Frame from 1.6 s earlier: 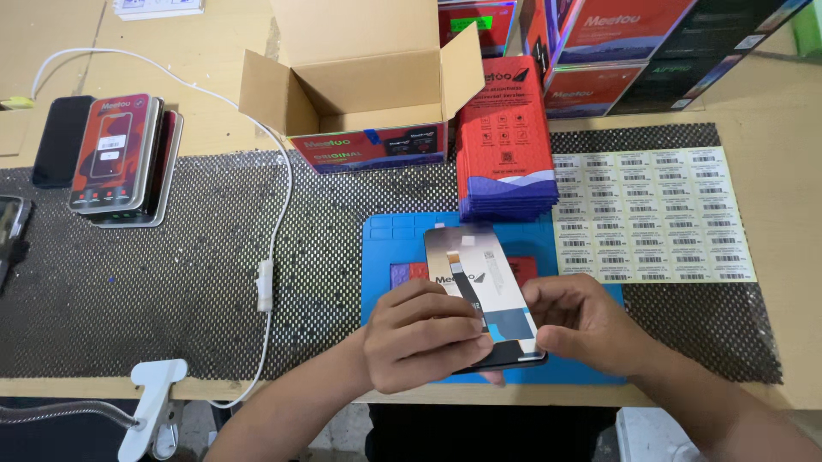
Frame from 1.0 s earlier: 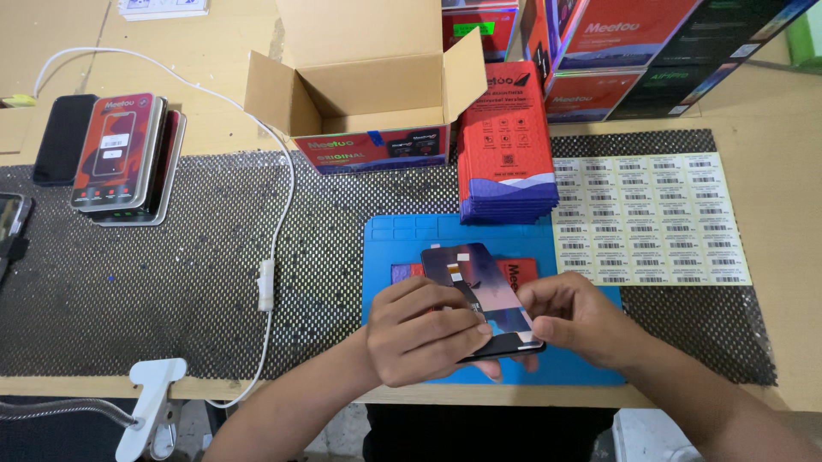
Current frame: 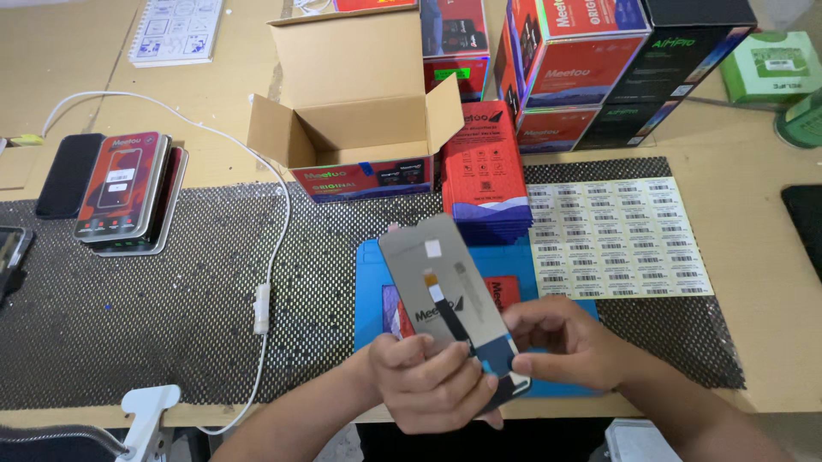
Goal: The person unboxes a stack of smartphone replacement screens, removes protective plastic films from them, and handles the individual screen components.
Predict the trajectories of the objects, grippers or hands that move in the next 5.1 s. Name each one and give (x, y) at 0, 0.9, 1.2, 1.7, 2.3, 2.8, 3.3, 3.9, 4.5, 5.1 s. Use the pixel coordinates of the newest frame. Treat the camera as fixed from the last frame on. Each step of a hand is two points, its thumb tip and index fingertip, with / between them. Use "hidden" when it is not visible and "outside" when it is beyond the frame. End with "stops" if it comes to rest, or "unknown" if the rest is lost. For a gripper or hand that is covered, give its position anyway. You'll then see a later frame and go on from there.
smartphone replacement screen: (450, 308) (513, 225) (507, 213) (503, 217) (502, 214) (567, 163) (547, 168) (473, 229) (471, 249) (472, 292)
left hand: (498, 416)/(493, 379) (480, 309)/(490, 301) (482, 311)/(501, 310) (486, 316)/(499, 319) (489, 313)/(495, 299) (490, 325)/(498, 314) (496, 372)/(499, 366) (481, 328)/(486, 322) (487, 326)/(500, 327) (428, 332)/(398, 329)
right hand: (512, 363)/(493, 350) (529, 291)/(521, 277) (536, 286)/(530, 269) (533, 292)/(526, 270) (522, 292)/(515, 275) (564, 248)/(566, 217) (563, 238)/(556, 215) (518, 289)/(505, 272) (513, 308)/(496, 290) (518, 273)/(547, 235)

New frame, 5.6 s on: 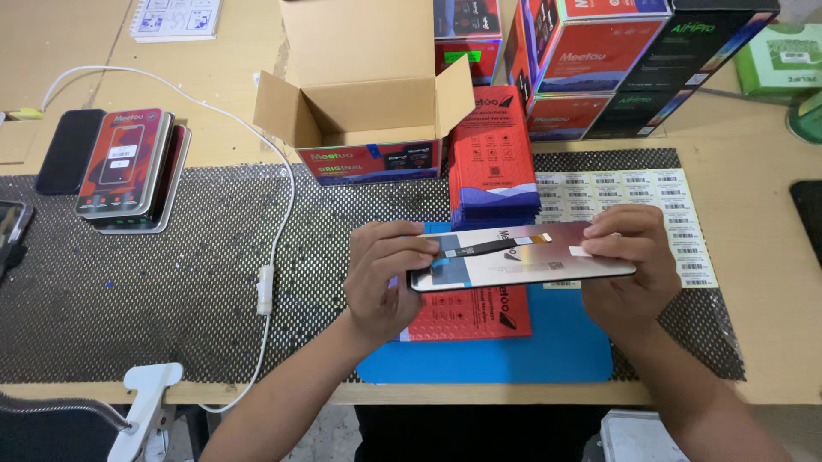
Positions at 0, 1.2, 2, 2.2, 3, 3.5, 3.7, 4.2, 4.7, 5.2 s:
smartphone replacement screen: (520, 257) (517, 306) (425, 276) (432, 308) (436, 307) (496, 285) (510, 264) (534, 255) (535, 260) (445, 217)
clear printed protective film: hidden hidden hidden hidden hidden (495, 287) (508, 266) (532, 257) (533, 261) (484, 354)
left hand: (417, 258)/(424, 260) (489, 270)/(501, 268) (487, 274)/(479, 272) (482, 292)/(485, 282) (458, 290)/(483, 290) (494, 331)/(496, 318) (490, 313)/(489, 304) (501, 311)/(510, 275) (500, 306)/(502, 279) (460, 303)/(446, 262)
right hand: (575, 255)/(590, 249) (524, 333)/(528, 333) (501, 283)/(508, 265) (504, 299)/(515, 288) (504, 299)/(505, 288) (569, 243)/(543, 212) (576, 229)/(567, 215) (613, 212)/(617, 210) (588, 244)/(610, 274) (578, 429)/(594, 401)

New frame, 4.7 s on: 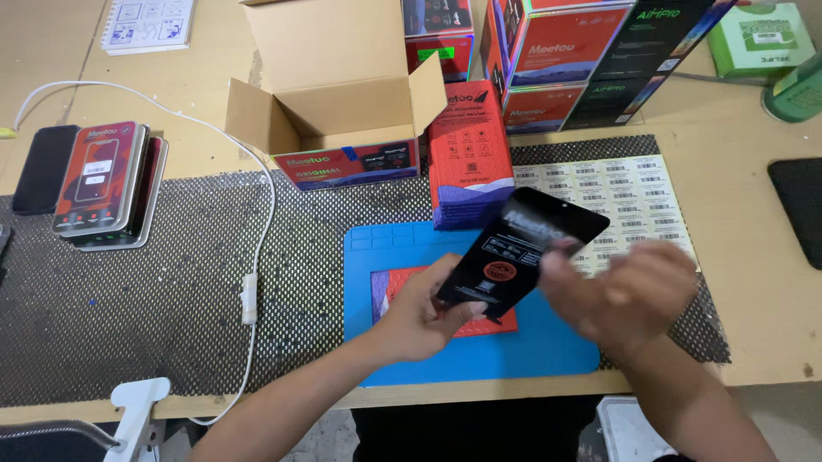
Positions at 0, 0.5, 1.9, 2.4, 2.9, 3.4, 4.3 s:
smartphone replacement screen: (516, 257) (419, 220) (429, 227) (425, 226) (423, 229) (423, 228) (448, 192)
clear printed protective film: (511, 259) (471, 354) (471, 350) (470, 350) (472, 354) (471, 353) (545, 293)
left hand: (484, 306)/(485, 278) (440, 306)/(423, 265) (433, 306)/(422, 264) (436, 303)/(424, 256) (442, 307)/(424, 262) (438, 305)/(421, 271) (440, 289)/(432, 234)
right hand: (567, 239)/(585, 269) (567, 424)/(581, 395) (569, 405)/(550, 406) (574, 391)/(558, 407) (588, 391)/(558, 408) (589, 375)/(562, 400) (648, 272)/(656, 267)

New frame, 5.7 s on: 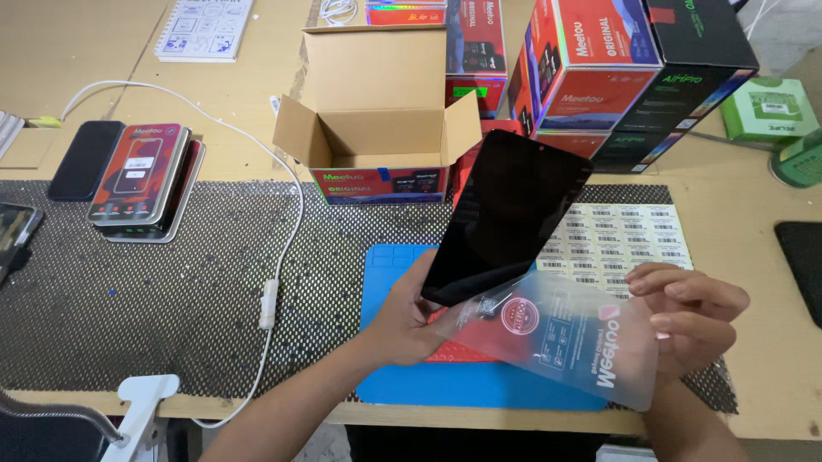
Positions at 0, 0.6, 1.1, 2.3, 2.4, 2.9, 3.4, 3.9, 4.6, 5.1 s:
smartphone replacement screen: (503, 221) (495, 214) (497, 209) (510, 293) (506, 292) (501, 287) (502, 270) (498, 239) (507, 225) (494, 223)
clear printed protective film: (552, 331) (549, 329) (546, 330) (524, 291) (520, 289) (499, 275) (506, 268) (509, 248) (508, 226) (496, 223)
left hand: (471, 308)/(471, 264) (473, 300)/(460, 255) (472, 301)/(460, 250) (470, 302)/(474, 313) (465, 294)/(471, 308) (443, 256)/(441, 273) (440, 242)/(422, 275) (434, 240)/(444, 261) (442, 252)/(470, 238) (439, 251)/(463, 235)
right hand: (657, 330)/(659, 319) (655, 336)/(659, 324) (656, 329)/(648, 325) (600, 249)/(598, 257) (597, 249)/(591, 258) (589, 272)/(592, 280) (597, 263)/(597, 273) (601, 242)/(600, 249) (482, 325)/(462, 291) (537, 451)/(570, 359)

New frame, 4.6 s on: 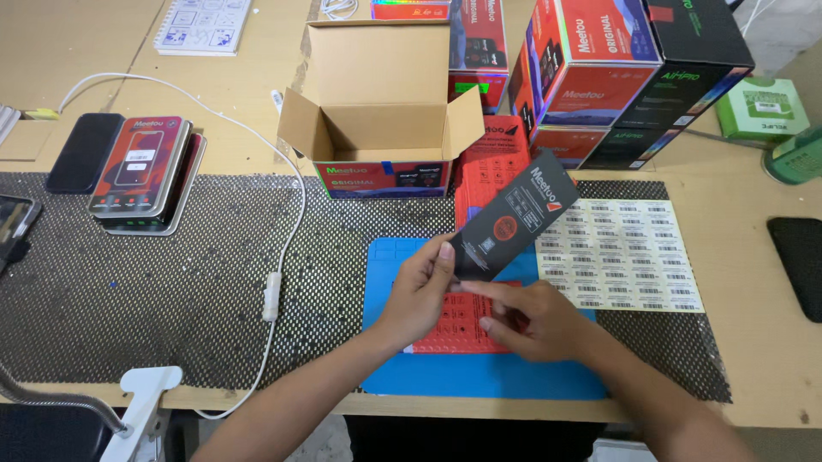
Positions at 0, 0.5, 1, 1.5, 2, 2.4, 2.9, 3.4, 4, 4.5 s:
smartphone replacement screen: (511, 218) (499, 216) (488, 216) (484, 207) (509, 230) (527, 242) (488, 195) (495, 187) (514, 204) (508, 200)
clear printed protective film: (512, 219) (500, 216) (490, 214) (486, 206) (509, 231) (528, 243) (484, 274) (535, 288) (527, 289) (529, 277)
left hand: (448, 244)/(474, 231) (445, 243)/(467, 229) (433, 240)/(456, 230) (425, 236)/(449, 231) (437, 243)/(463, 238) (490, 295)/(485, 258) (466, 255)/(459, 239) (466, 273)/(460, 226) (467, 275)/(460, 226) (470, 274)/(462, 234)
right hand: (486, 317)/(466, 284) (548, 431)/(578, 345) (600, 423)/outside outside/(618, 436) (577, 231)/(568, 243) (592, 220)/(590, 223) (517, 328)/(520, 316) (620, 277)/(627, 264) (616, 285)/(612, 278) (616, 276)/(616, 269)

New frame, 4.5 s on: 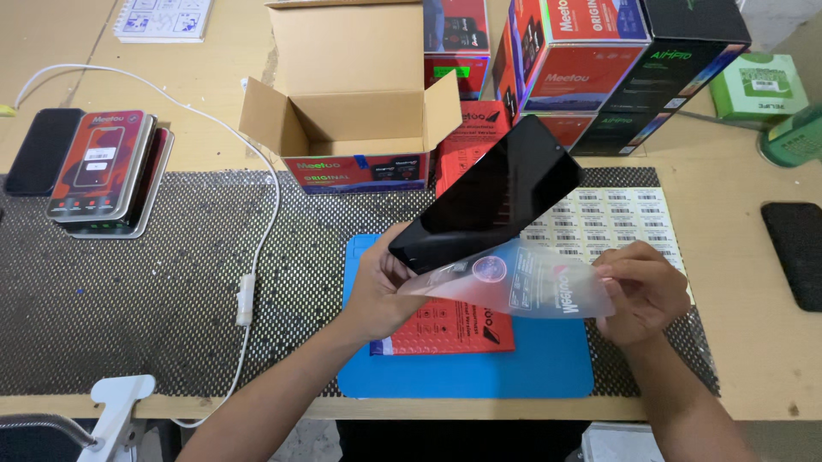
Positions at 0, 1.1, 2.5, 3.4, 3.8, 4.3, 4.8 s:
smartphone replacement screen: (488, 199) (486, 245) (492, 277) (490, 243) (491, 242) (489, 229) (506, 218)
clear printed protective film: (514, 277) (506, 246) (493, 273) (498, 246) (500, 241) (491, 229) (506, 219)
left hand: (448, 280)/(439, 236) (456, 280)/(463, 256) (430, 246)/(442, 268) (420, 241)/(430, 271) (423, 243)/(455, 239) (419, 242)/(453, 230) (440, 260)/(465, 233)
right hand: (604, 276)/(605, 269) (595, 234)/(595, 239) (585, 269)/(580, 272) (585, 245)/(586, 246) (589, 234)/(588, 239) (623, 217)/(610, 228) (478, 314)/(457, 274)

